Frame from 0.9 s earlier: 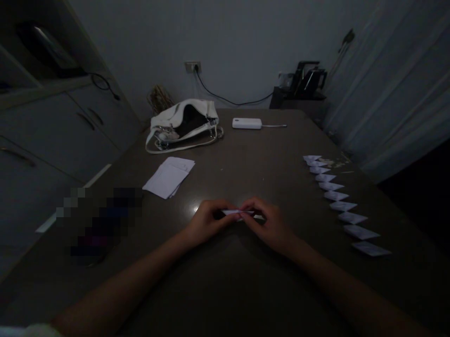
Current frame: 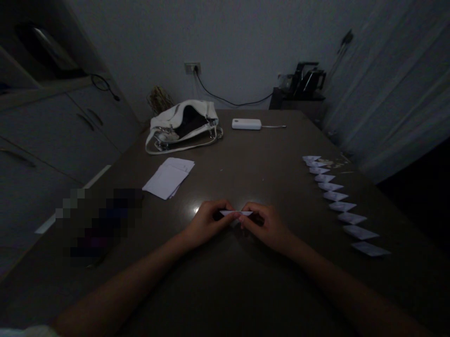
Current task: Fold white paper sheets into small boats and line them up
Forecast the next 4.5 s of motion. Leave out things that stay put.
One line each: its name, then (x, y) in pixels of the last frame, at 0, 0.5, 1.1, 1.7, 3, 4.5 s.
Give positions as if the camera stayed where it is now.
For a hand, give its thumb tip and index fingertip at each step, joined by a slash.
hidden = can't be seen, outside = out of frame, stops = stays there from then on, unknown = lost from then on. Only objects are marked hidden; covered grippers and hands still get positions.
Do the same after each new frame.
right hand: (239, 218)/(242, 224) (240, 216)/(243, 223) (240, 217)/(245, 229) (241, 217)/(247, 232) (243, 211)/(244, 227) (243, 210)/(239, 205)

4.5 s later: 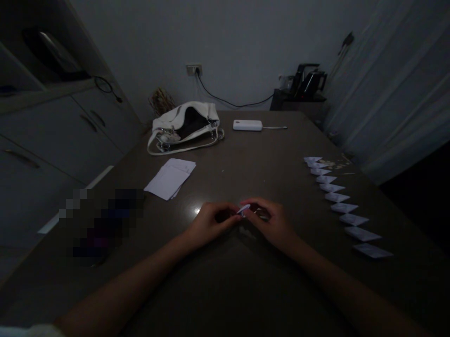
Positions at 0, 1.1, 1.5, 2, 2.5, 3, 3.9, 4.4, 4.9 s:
left hand: (241, 218)/(242, 214) (242, 218)/(236, 212) (241, 217)/(236, 212) (238, 210)/(237, 215) (240, 211)/(239, 213) (239, 213)/(240, 213) (238, 218)/(238, 214) stops
right hand: (244, 211)/(240, 205) (243, 213)/(248, 212) (245, 214)/(241, 211) (245, 213)/(239, 206) (244, 214)/(238, 205) (245, 214)/(238, 206) (242, 219)/(236, 211) (243, 219)/(236, 214) (242, 217)/(239, 217)

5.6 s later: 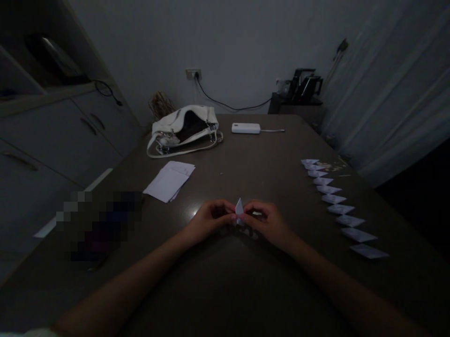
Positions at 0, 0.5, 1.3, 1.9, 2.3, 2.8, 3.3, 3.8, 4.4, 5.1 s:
white folded paper boat: (239, 211) (240, 210) (237, 214) (238, 216) (238, 220) (237, 222) (237, 223) (237, 220) (237, 217) (237, 216)
left hand: (239, 218)/(237, 214) (238, 216)/(239, 212) (237, 217)/(237, 216) (239, 220)/(238, 219) (238, 221)/(238, 222) (240, 225)/(241, 226) (240, 226)/(241, 226) (240, 223)/(245, 223) (239, 220)/(243, 221) (235, 219)/(238, 215)
right hand: (240, 215)/(242, 218) (240, 215)/(243, 218) (243, 219)/(235, 213) (242, 221)/(234, 213) (243, 223)/(235, 219) (241, 225)/(236, 222) (242, 225)/(236, 226) (241, 223)/(235, 219) (242, 217)/(238, 218) (239, 219)/(239, 222)

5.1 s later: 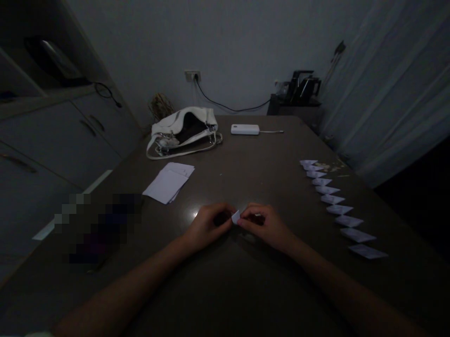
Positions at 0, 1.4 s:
left hand: (234, 220)/(237, 216) (233, 224)/(233, 226)

